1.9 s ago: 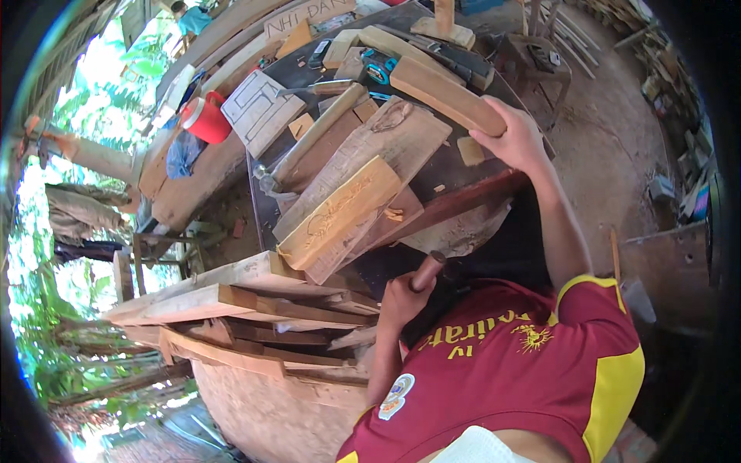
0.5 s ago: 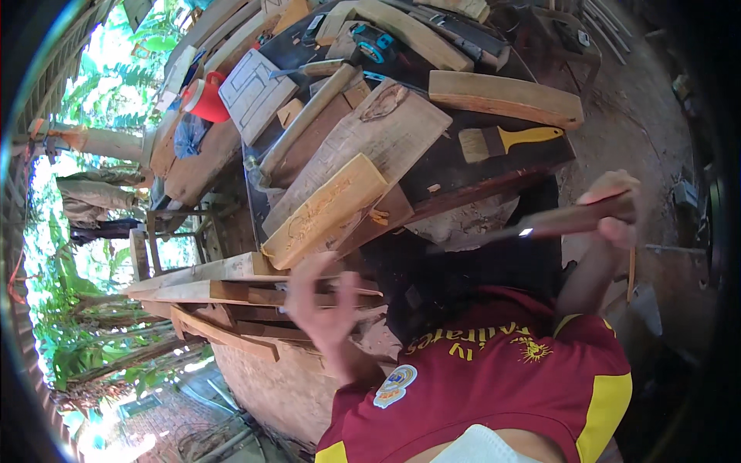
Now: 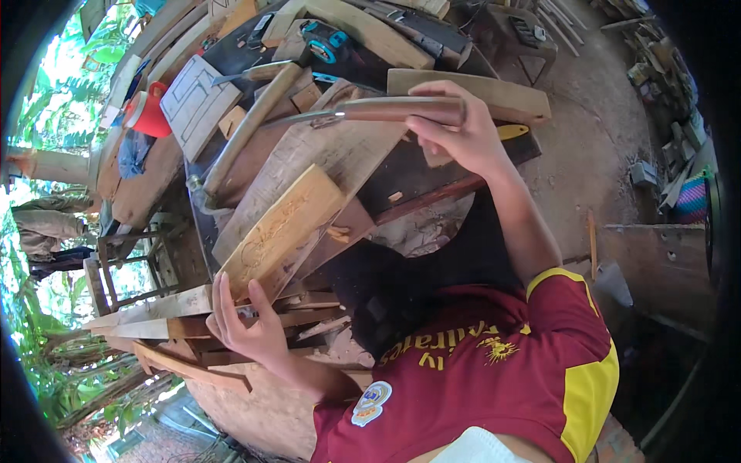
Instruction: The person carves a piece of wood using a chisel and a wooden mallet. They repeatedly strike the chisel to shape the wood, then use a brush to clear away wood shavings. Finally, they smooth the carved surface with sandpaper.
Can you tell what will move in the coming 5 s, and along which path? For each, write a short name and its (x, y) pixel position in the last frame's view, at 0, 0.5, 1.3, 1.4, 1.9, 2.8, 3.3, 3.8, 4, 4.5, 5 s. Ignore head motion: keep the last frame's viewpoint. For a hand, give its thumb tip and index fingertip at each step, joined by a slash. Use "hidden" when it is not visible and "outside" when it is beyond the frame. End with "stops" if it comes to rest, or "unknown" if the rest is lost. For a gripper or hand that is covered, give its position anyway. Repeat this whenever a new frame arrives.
carved light wood block: (281, 233) (282, 228) (289, 226) (291, 228) (268, 237) (314, 221) (311, 221) (315, 212) (314, 222) (314, 220) (309, 219)
yellow-handled paintbrush: (492, 135) (466, 142) (369, 228) (391, 216) (416, 143) (267, 167) (265, 212) (284, 245) (286, 167) (291, 180) (307, 228)
left hand: (252, 284)/(225, 275) (266, 280)/(224, 264) (292, 284)/(241, 276) (295, 287)/(243, 281) (273, 290)/(185, 302) (323, 283)/(260, 272) (321, 282)/(263, 273) (324, 289)/(270, 276) (324, 288)/(269, 275) (326, 288)/(272, 275) (326, 297)/(289, 287)
right hand: (420, 123)/(420, 94) (486, 148)/(488, 124) (417, 220)/(391, 206) (435, 209)/(411, 197) (455, 140)/(430, 106) (272, 173)/(256, 145) (261, 202)/(243, 169) (271, 235)/(258, 218) (282, 150)/(271, 139) (283, 175)/(282, 160) (295, 217)/(292, 190)

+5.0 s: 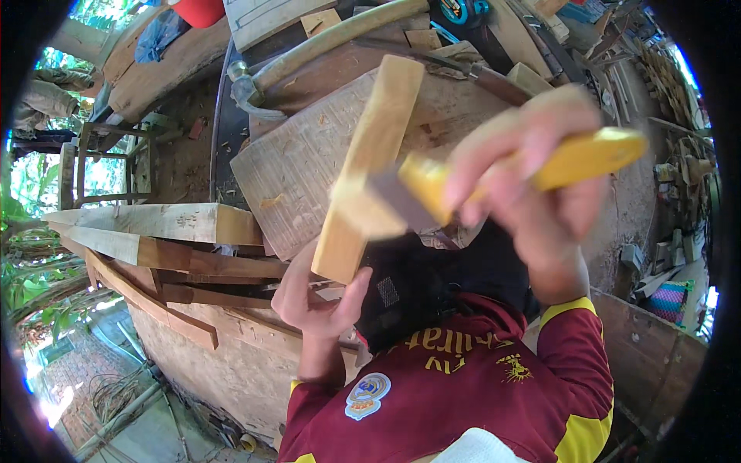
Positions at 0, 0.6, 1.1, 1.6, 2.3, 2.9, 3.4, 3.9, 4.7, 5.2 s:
carved light wood block: (370, 166) (362, 165) (367, 149) (365, 151) (368, 148) (368, 145) (366, 149) (373, 145) (371, 154) (372, 153)
yellow-handled paintbrush: (475, 183) (522, 105) (487, 43) stops
folded dark sandpaper: hidden hidden hidden hidden (555, 49) (553, 56) (593, 58) (383, 164) (368, 165) (391, 160)
left hand: (362, 263)/(322, 238) (323, 259)/(290, 230) (325, 242)/(298, 208) (327, 231)/(298, 213) (324, 227)/(293, 210) (319, 223)/(289, 207) (325, 230)/(295, 211) (367, 226)/(315, 195) (378, 229)/(326, 194) (378, 230)/(325, 194)
right hand: (483, 163)/(511, 131) (519, 107)/(524, 98) (504, 38)/(495, 2) (497, 10)/outside (554, 61)/(561, 58) (552, 47)/(555, 53) (614, 66)/(619, 68) (377, 261)/(372, 230) (377, 239)/(375, 223) (413, 214)/(376, 192)

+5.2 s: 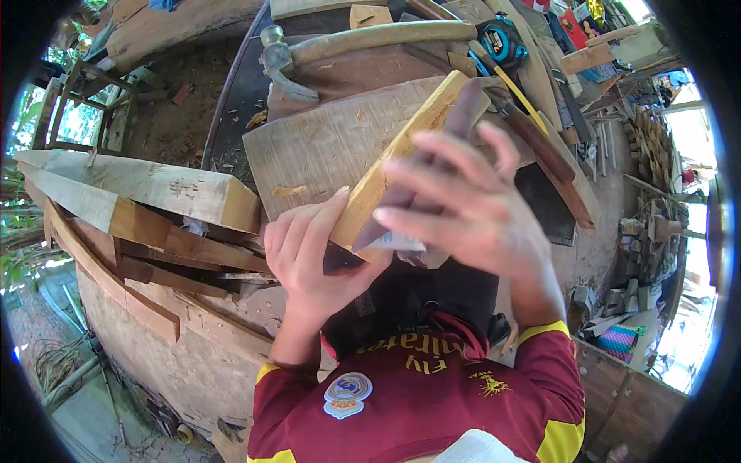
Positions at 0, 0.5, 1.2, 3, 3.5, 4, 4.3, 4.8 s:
folded dark sandpaper: (423, 174) (473, 130) (446, 188) (427, 197) (411, 187) (422, 184) (418, 194) (441, 176)
right hand: (425, 230)/(400, 202) (444, 148)/(449, 117) (417, 196)/(419, 174) (379, 229)/(382, 193) (405, 208)/(402, 175) (417, 198)/(416, 166) (398, 205)/(402, 174) (394, 182)/(394, 162)

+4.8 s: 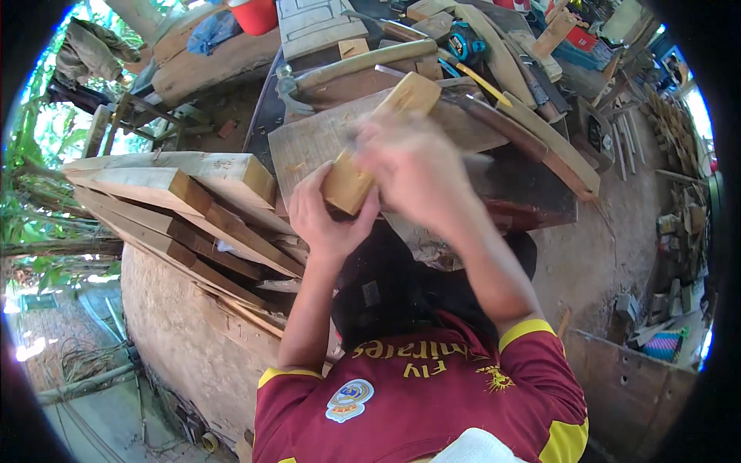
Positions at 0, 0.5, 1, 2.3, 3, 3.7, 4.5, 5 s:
carved light wood block: (380, 141) (371, 129) (370, 126) (399, 133) (378, 135) (363, 124) (357, 125) (357, 121)
folded dark sandpaper: (405, 150) (392, 163) (380, 159) (406, 134) (383, 147) (404, 55) (384, 108) (381, 108)
left hand: (371, 190)/(328, 167) (353, 176)/(311, 167) (351, 169)/(311, 161) (404, 193)/(364, 155) (386, 189)/(340, 159) (361, 163)/(330, 150) (359, 163)/(329, 161) (359, 163)/(328, 162)
right hand: (367, 158)/(370, 147) (341, 169)/(344, 156) (340, 161)/(343, 147) (403, 143)/(395, 122) (385, 160)/(373, 135) (386, 65)/(383, 57) (363, 111)/(357, 96) (366, 116)/(358, 101)

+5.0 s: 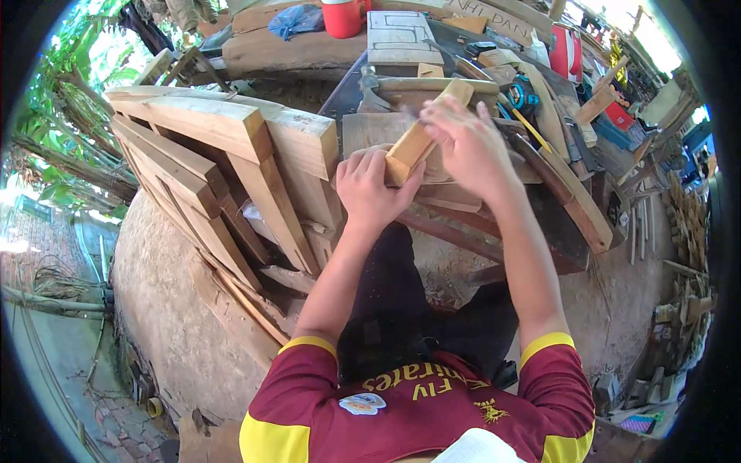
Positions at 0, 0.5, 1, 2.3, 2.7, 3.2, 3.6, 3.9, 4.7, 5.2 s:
carved light wood block: (426, 130) (430, 129) (427, 134) (407, 143) (408, 142) stops
folded dark sandpaper: (449, 125) (436, 149) (470, 104) (441, 121) (432, 157) (419, 173) (426, 176) (444, 159) (429, 173) (457, 145)
left hand: (417, 166)/(391, 156) (420, 166)/(393, 158) (420, 165)/(394, 155) (406, 190)/(372, 154) (404, 193)/(371, 157) (396, 200)/(366, 161) (397, 201)/(367, 161) (401, 199)/(372, 158) (400, 198)/(373, 158) (399, 195)/(386, 149)
right hand: (436, 127)/(430, 114) (424, 151)/(411, 134) (460, 104)/(457, 93) (433, 119)/(421, 111) (404, 163)/(396, 146) (398, 182)/(392, 159) (399, 187)/(396, 166) (422, 161)/(416, 141) (417, 182)/(403, 163) (431, 143)/(430, 123)

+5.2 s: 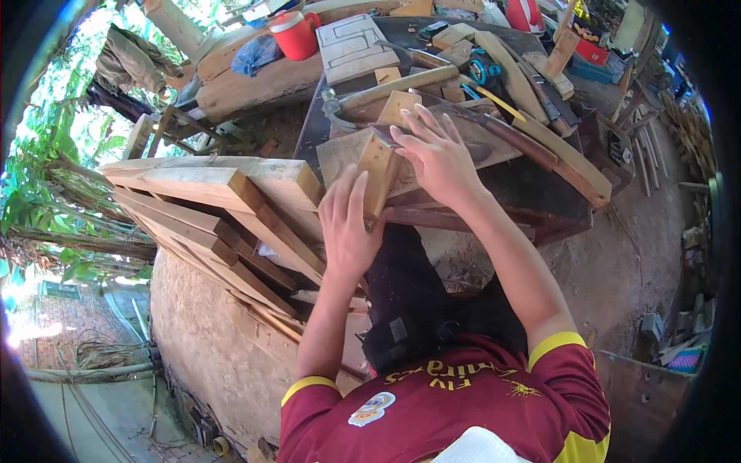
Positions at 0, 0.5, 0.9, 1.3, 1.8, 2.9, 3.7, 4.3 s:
folded dark sandpaper: (428, 144) (402, 176) (410, 140) (429, 98) (422, 122) (405, 132) (403, 135) (401, 137)
left hand: (386, 207)/(360, 171) (375, 204)/(349, 185) (379, 203)/(354, 186) (375, 198)/(352, 181) (375, 199)/(353, 185) (551, 320)/(578, 266) (607, 360)/(630, 328) (593, 402)/(611, 382)
right hand: (402, 150)/(397, 131) (389, 186)/(371, 172) (398, 151)/(379, 144) (416, 108)/(404, 99) (410, 128)/(395, 118) (399, 155)/(388, 138) unknown

